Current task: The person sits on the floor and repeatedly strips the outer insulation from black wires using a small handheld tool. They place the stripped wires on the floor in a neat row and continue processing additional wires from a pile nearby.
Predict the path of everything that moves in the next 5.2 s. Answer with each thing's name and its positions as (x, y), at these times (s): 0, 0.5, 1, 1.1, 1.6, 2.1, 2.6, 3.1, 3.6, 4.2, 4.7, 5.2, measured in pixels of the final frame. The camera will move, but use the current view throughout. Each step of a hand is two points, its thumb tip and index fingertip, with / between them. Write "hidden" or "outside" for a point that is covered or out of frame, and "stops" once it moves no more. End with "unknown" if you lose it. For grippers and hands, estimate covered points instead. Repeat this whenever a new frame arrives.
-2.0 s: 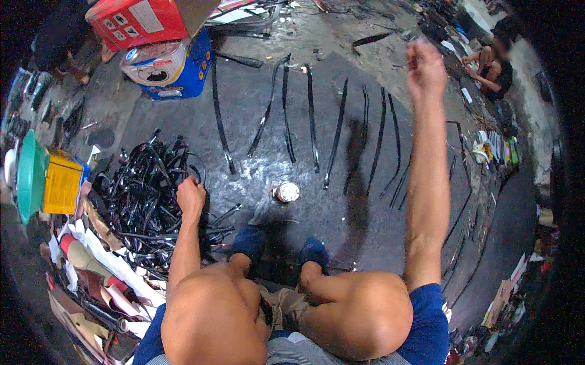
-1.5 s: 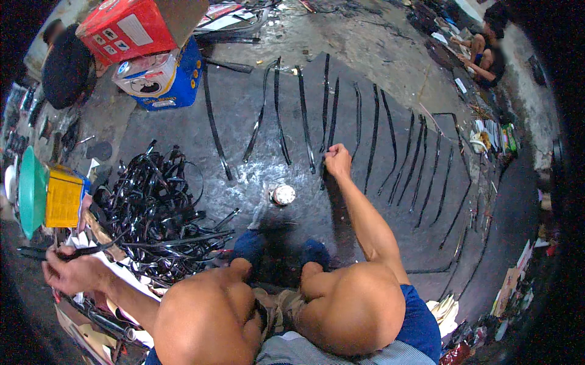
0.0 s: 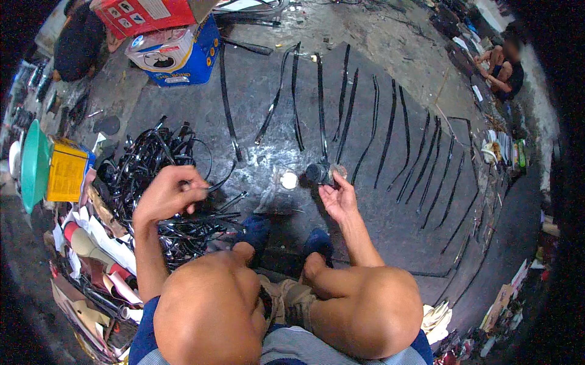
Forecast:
small bottle with white end: (327, 173) (326, 171) (289, 181) (292, 178) (294, 179) (297, 180) (290, 181) (290, 181) (290, 181) (290, 181) (319, 163) (313, 172)
glossy black strip: (218, 185) (287, 180) (231, 187) (233, 186) (233, 185) (364, 159) (340, 19) (244, 69) stops
glossy black strip: hidden hidden hidden hidden hidden hidden hidden hidden (212, 234) (254, 191) (265, 188) (272, 200)
left hand: (208, 196)/(212, 191) (277, 180)/(276, 181) (295, 192)/(292, 169) (296, 189)/(295, 170) (293, 184)/(297, 172) (295, 185)/(298, 172) (228, 142)/(213, 137) (210, 168)/(208, 170) (171, 230)/(172, 230) (242, 201)/(247, 201) (266, 189)/(269, 174) (264, 211)/(284, 187)
right hand: (335, 173)/(329, 172) (317, 178)/(333, 163) (297, 188)/(302, 168) (305, 183)/(311, 167) (304, 177)/(312, 174) (482, 133)/(473, 106) outside (248, 122)/(247, 114) (260, 229)/(264, 232) (289, 198)/(301, 185) (303, 170)/(322, 158) (299, 181)/(321, 168)

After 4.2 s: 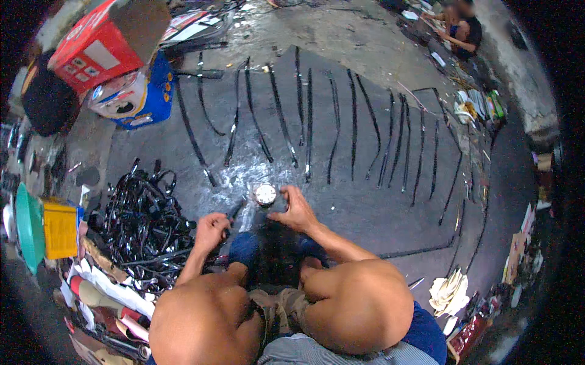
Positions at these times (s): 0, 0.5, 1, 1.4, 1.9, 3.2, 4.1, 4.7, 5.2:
small bottle with white end: (265, 195) (287, 171) (285, 181) (321, 168) (269, 188) (268, 188) (268, 188) (271, 189) (282, 168)
glossy black strip: (234, 212) (240, 207) (244, 217) (254, 202) (238, 216) (365, 115) (331, 104) (316, 106) (316, 106)
glossy black strip: hidden hidden hidden hidden hidden hidden hidden (187, 199) (244, 209)
left hand: (227, 223)/(231, 222) (246, 207)/(247, 192) (247, 228)/(261, 202) (256, 199)/(256, 201) (256, 194)/(253, 187) (254, 198)/(249, 178) (87, 214)/(85, 213) (185, 200)/(185, 195) (250, 198)/(253, 188)
right hand: (270, 211)/(279, 196) (275, 181)/(291, 165) (275, 193)/(293, 175) (310, 173)/(328, 162) (266, 198)/(278, 175) (475, 99)/(463, 73) (329, 142)/(335, 141) (271, 199)/(279, 174) (269, 179)/(287, 162)

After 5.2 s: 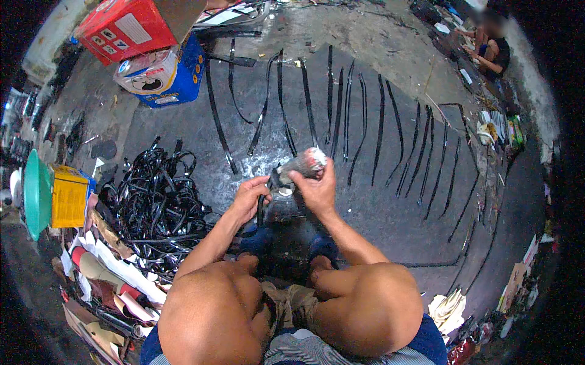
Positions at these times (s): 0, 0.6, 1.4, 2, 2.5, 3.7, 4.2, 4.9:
small bottle with white end: (304, 164) (337, 169) (290, 182) (295, 183) (291, 186) (296, 186) (301, 177) (324, 164)
glossy black strip: (262, 201) (273, 195) (231, 214) (305, 181) (345, 137) (315, 84) stops
glossy black strip: hidden hidden hidden hidden hidden hidden (95, 279) (264, 196)
left hand: (269, 190)/(273, 180) (275, 197)/(278, 193) (289, 194)/(288, 173) (287, 193)/(290, 174) (288, 193)/(288, 176) (160, 161)/(157, 167) (60, 244)/(62, 253) (272, 178)/(275, 168)
right hand: (292, 173)/(312, 158) (325, 174)/(343, 164) (296, 193)/(302, 175) (324, 173)/(331, 172) (465, 117)/(453, 89) (335, 129)/(340, 126) (312, 178)/(308, 160) (315, 166)/(330, 155)

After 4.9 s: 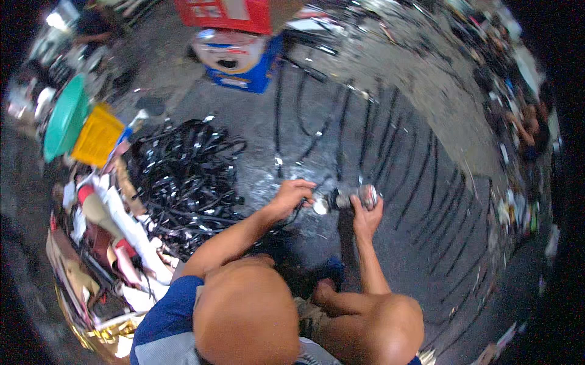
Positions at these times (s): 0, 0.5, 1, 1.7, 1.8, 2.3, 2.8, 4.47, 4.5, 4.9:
small bottle with white end: (360, 197) (349, 203) (359, 205) (329, 204) (329, 206) (329, 205) (334, 210) (334, 210) (334, 210) (329, 207)
glossy black strip: (298, 208) (303, 214) (310, 204) (257, 212) (256, 212) (378, 213) (493, 234) (466, 242) stops
glossy black strip: hidden hidden hidden hidden hidden hidden hidden (271, 241) (274, 241) (288, 195)
left hand: (312, 193)/(317, 186) (306, 221)/(319, 212) (309, 204)/(306, 204) (325, 214)/(330, 196) (325, 214)/(330, 197) (320, 213)/(328, 197) (290, 187)/(300, 157) (241, 241)/(248, 223) (260, 248)/(269, 230) (285, 205)/(288, 204)
right hand: (354, 197)/(370, 192) (339, 204)/(363, 195) (348, 206)/(369, 198) (330, 211)/(339, 202) (330, 209)/(337, 201) (422, 224)/(433, 208) (528, 217)/(531, 214) (289, 251)/(291, 252) (288, 250)/(291, 250) (320, 215)/(338, 202)

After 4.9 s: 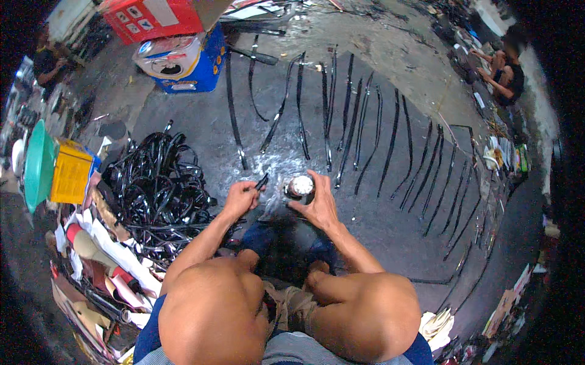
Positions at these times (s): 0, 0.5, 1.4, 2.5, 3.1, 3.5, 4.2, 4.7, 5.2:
small bottle with white end: (300, 187) (314, 174) (302, 184) (301, 187) stops
glossy black strip: (260, 184) (276, 196) (285, 189) (339, 181) (447, 229) (498, 229) (465, 248) stops
glossy black strip: hidden hidden hidden hidden hidden (171, 127) (206, 205) (235, 233) (278, 221)
left hand: (259, 195)/(262, 193) (281, 195)/(289, 183) (281, 186)/(284, 183) (299, 195)/(302, 178) (238, 147)/(225, 124) (182, 136)/(176, 132) (216, 204)/(212, 202) (206, 236)/(202, 234) (273, 225)/(274, 222)
right hand: (295, 197)/(310, 179) (304, 180)/(324, 165) (295, 194)/(311, 174) (371, 182)/(381, 169) (525, 279)/(541, 264) (533, 238)/(535, 238) (376, 230)/(375, 224) (271, 234)/(271, 237) (285, 220)/(292, 213)

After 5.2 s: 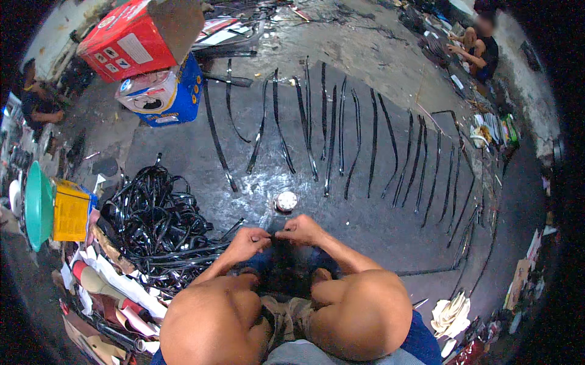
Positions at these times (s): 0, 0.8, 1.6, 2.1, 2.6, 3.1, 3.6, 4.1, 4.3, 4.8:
small bottle with white end: (285, 202) (292, 190) (297, 196) (286, 199) stops
glossy black strip: (272, 237) (264, 213) (277, 205) (233, 225) (298, 198) (396, 133) (431, 93) (403, 131) (398, 132) hidden
glossy black strip: hidden hidden hidden hidden hidden hidden (215, 244) (201, 249) (196, 251) hidden
left hand: (269, 242)/(269, 239) (266, 219)/(272, 206) (270, 204)/(271, 205) (287, 211)/(283, 191) (282, 208)/(281, 196) (282, 210)/(281, 195) (252, 236)/(257, 237) (253, 241)/(257, 240) (251, 242)/(255, 242) (248, 239)/(246, 242)
right hand: (279, 235)/(285, 228) (280, 201)/(295, 184) (288, 206)/(305, 186) (295, 206)/(301, 197) (306, 192)/(314, 190) (484, 100)/(478, 93) (462, 104)/(460, 107) (406, 175)/(405, 174) (400, 178)/(401, 179) (377, 252)/(368, 260)

